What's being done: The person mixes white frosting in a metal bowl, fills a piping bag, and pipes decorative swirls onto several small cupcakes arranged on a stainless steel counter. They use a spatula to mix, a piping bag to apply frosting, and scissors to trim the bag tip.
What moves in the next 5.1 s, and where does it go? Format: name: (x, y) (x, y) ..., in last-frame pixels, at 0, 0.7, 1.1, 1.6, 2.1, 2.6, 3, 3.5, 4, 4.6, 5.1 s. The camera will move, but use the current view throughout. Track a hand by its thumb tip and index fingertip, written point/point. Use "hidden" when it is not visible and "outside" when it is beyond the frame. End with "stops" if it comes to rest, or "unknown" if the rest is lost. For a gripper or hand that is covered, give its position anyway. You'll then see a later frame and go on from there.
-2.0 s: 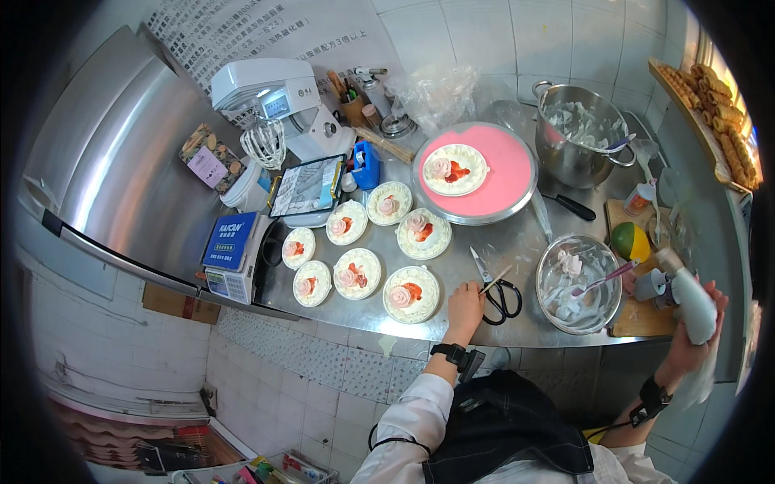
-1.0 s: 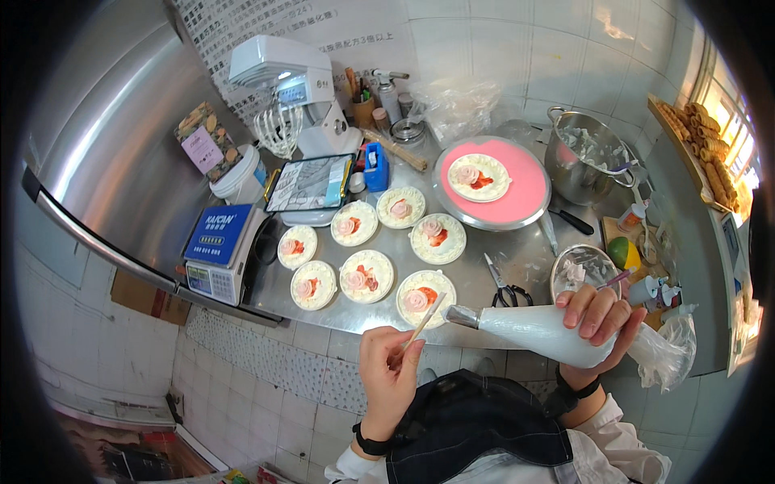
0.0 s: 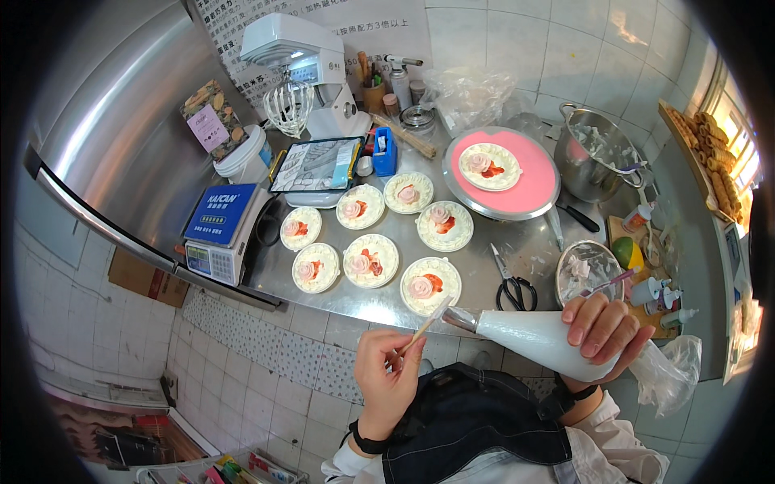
white piping bag with metal tip: (549, 341) (559, 323) (541, 341) (546, 341) (557, 336) (543, 353) (544, 354) (554, 346) (547, 352) (540, 353) (546, 344)
thin wooden stick: (424, 327) (422, 326) (418, 325) (417, 335) (416, 335) (416, 336) (415, 340) (415, 339) stops
pale blue frosting rose: hidden (443, 297) (433, 293) (436, 301) (431, 307) (431, 306) (434, 308) (431, 303) (431, 303) (427, 301) (430, 296)
right hand: (656, 322)/(597, 364) (668, 300)/(616, 347) (657, 316)/(596, 363) (666, 323)/(603, 369) (677, 315)/(619, 363) (664, 343)/(594, 386) (670, 355)/(594, 392) (679, 347)/(607, 386) (680, 351)/(603, 391) (674, 350)/(596, 392) (671, 338)/(595, 382)

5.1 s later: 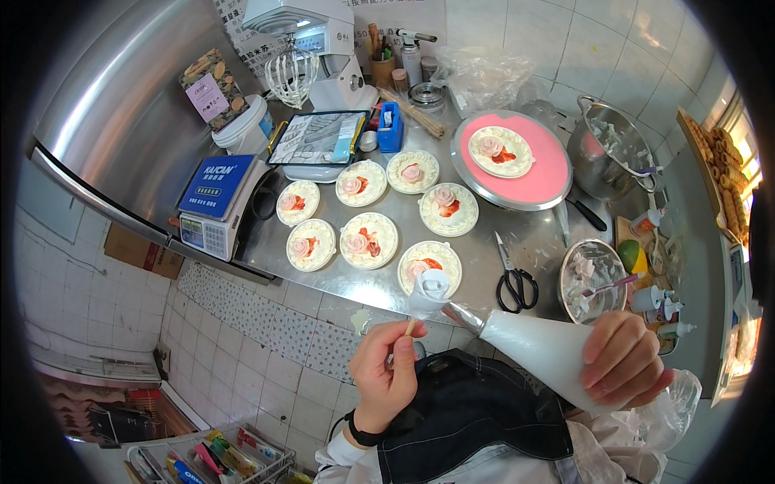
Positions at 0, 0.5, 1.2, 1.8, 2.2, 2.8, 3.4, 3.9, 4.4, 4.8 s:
right hand: (679, 366)/(598, 402) (670, 393)/(591, 418) (671, 399)/(594, 424) (671, 396)/(596, 420) (668, 385)/(589, 410) (671, 388)/(593, 410) (673, 396)/(591, 417) (670, 383)/(590, 407) (668, 393)/(587, 413) (669, 381)/(591, 400)

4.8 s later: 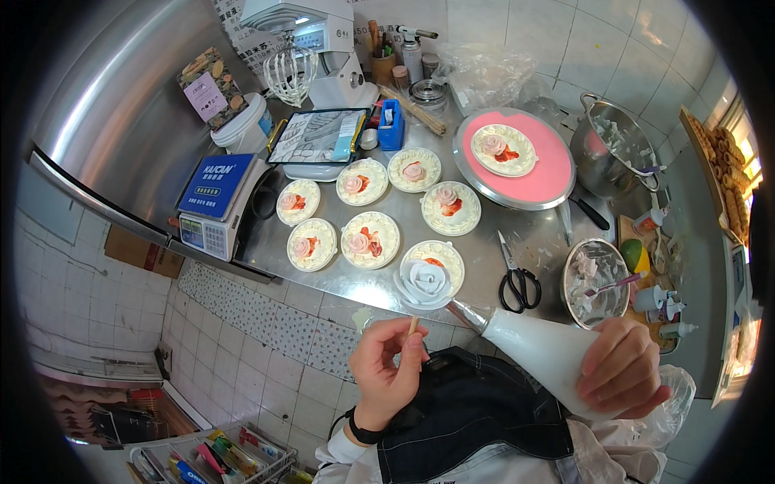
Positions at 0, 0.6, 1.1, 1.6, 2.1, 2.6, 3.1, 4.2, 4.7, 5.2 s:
white piping bag with metal tip: (552, 356) (547, 358) (553, 350) (549, 354) (553, 351) (555, 358) (547, 362) (564, 347) (608, 344) (562, 333)
pale blue frosting rose: (425, 283) (427, 277) (428, 280) (425, 283) (427, 282) (427, 281) (425, 285) (426, 287) (427, 333) (433, 331)
left hand: (415, 336)/(406, 322) (421, 332)/(404, 314) (419, 331)/(405, 319) (420, 331)/(406, 318) (417, 333)/(408, 319) (418, 331)/(407, 316) (419, 333)/(403, 318) (419, 334)/(410, 320) (413, 333)/(415, 321) (420, 327)/(430, 314)
right hand: (672, 388)/(595, 406) (670, 394)/(591, 413) (673, 384)/(595, 404) (670, 391)/(590, 411) (675, 384)/(597, 408) (668, 391)/(592, 408) (671, 393)/(592, 412) (671, 382)/(596, 399) (619, 360)/(608, 345) (574, 335)/(564, 338)

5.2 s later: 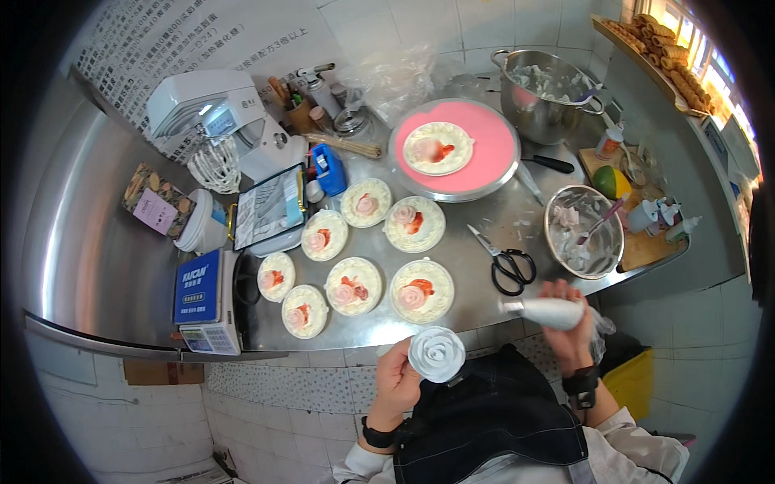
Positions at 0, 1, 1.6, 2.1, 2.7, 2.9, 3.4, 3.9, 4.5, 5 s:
white piping bag with metal tip: (555, 313) (577, 468) (594, 412) (612, 385) (632, 277) (610, 299) (527, 226) stops
black-handled scissors: (504, 261) (504, 261) (504, 261) (504, 261) (504, 261) (504, 261) (504, 261) (484, 258) (498, 341) (454, 392)
pale blue frosting rose: (436, 355) (410, 301) (414, 294) (414, 293) (420, 337) (430, 358) (425, 354) (423, 350) (389, 348) (398, 378)
left hand: (422, 356)/(427, 341) (414, 347)/(403, 330) (426, 334)/(410, 324) (422, 336)/(415, 324) (417, 347)/(409, 320) (424, 357)/(415, 333) (422, 355)/(426, 340) (409, 355)/(417, 337) (394, 351)/(392, 338) (402, 376)/(398, 358)
right hand: (581, 291)/(572, 298) (698, 398)/(617, 429) (701, 376)/(621, 413) (706, 364)/(627, 401) (677, 264)/(661, 287) (624, 304)/(609, 295) (553, 256)/(530, 249) (490, 272)/(504, 257) (522, 368)/(535, 326) (510, 399)/(513, 360)

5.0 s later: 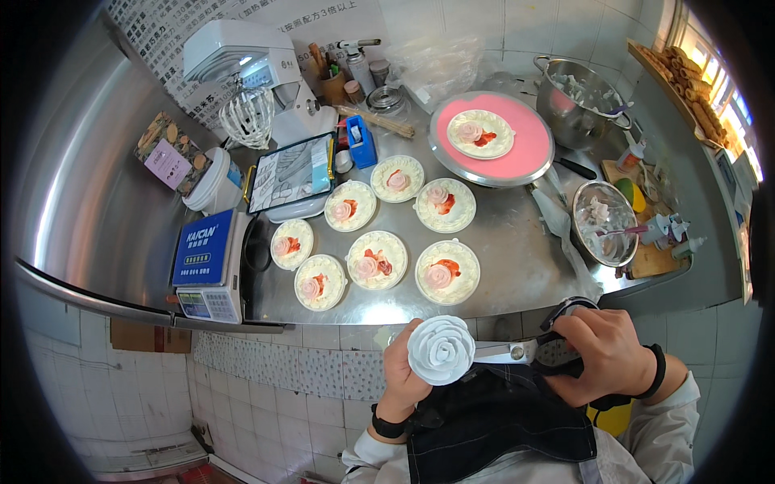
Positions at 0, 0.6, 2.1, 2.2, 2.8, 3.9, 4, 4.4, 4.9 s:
thin wooden stick: hidden hidden (400, 317) (400, 317) (414, 323) (414, 324) (414, 324) (416, 323) (422, 323)
black-handled scissors: (528, 351) (499, 378) (487, 275) (487, 276) (485, 282) (482, 281) (482, 282) (480, 283) (484, 288)
pale blue frosting rose: (441, 350) (430, 375) (458, 259) (458, 259) (458, 260) (455, 261) (455, 261) (457, 263) (461, 266)
left hand: (441, 350)/(439, 330) (399, 364)/(412, 352) (416, 315)/(423, 310) (417, 314)/(424, 310) (420, 308)/(426, 306) (419, 308)/(424, 305) (419, 308)/(424, 305) (418, 307)/(425, 303) (427, 304)/(431, 308)
right hand: (551, 373)/(561, 331) (526, 386)/(534, 348) (502, 305)/(514, 290) (501, 305)/(514, 290) (495, 309)/(510, 297) (494, 307)/(508, 295) (494, 308)/(508, 295) (492, 312)/(506, 298) (494, 318)/(509, 303)

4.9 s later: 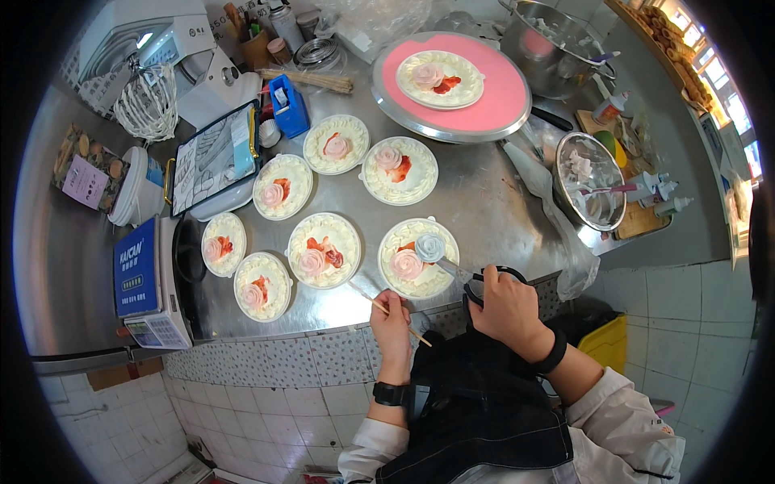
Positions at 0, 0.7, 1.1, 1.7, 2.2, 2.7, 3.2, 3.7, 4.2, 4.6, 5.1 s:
white piping bag with metal tip: (536, 178) (536, 178) (536, 178) (526, 173) (554, 229) (648, 321) (620, 361) outside outside outside outside
thin wooden stick: (390, 315) (363, 318) (351, 344) (339, 358) (341, 371) (316, 362) (272, 372) (259, 398) (263, 413) (262, 428) (258, 422)
black-handled scissors: (466, 277) (527, 255) (488, 224) stops
left hand: (392, 292)/(397, 295) (376, 315)/(383, 313) (354, 357)/(359, 357) (342, 375)/(344, 375) (345, 389)/(348, 387) (313, 377)/(311, 374) (273, 396)/(267, 392) (271, 410)/(253, 410) (275, 419)/(252, 423) (272, 426)/(253, 427) (264, 431)/(255, 425)
right hand: (475, 302)/(492, 284) (525, 281)/(542, 266) (492, 242)/(505, 225) (541, 190)/(538, 185) (571, 231)/(565, 225) (704, 325)/(694, 304) (675, 315)/(647, 345) (608, 412)/(477, 482) (616, 471)/outside (644, 472)/outside (630, 476)/outside

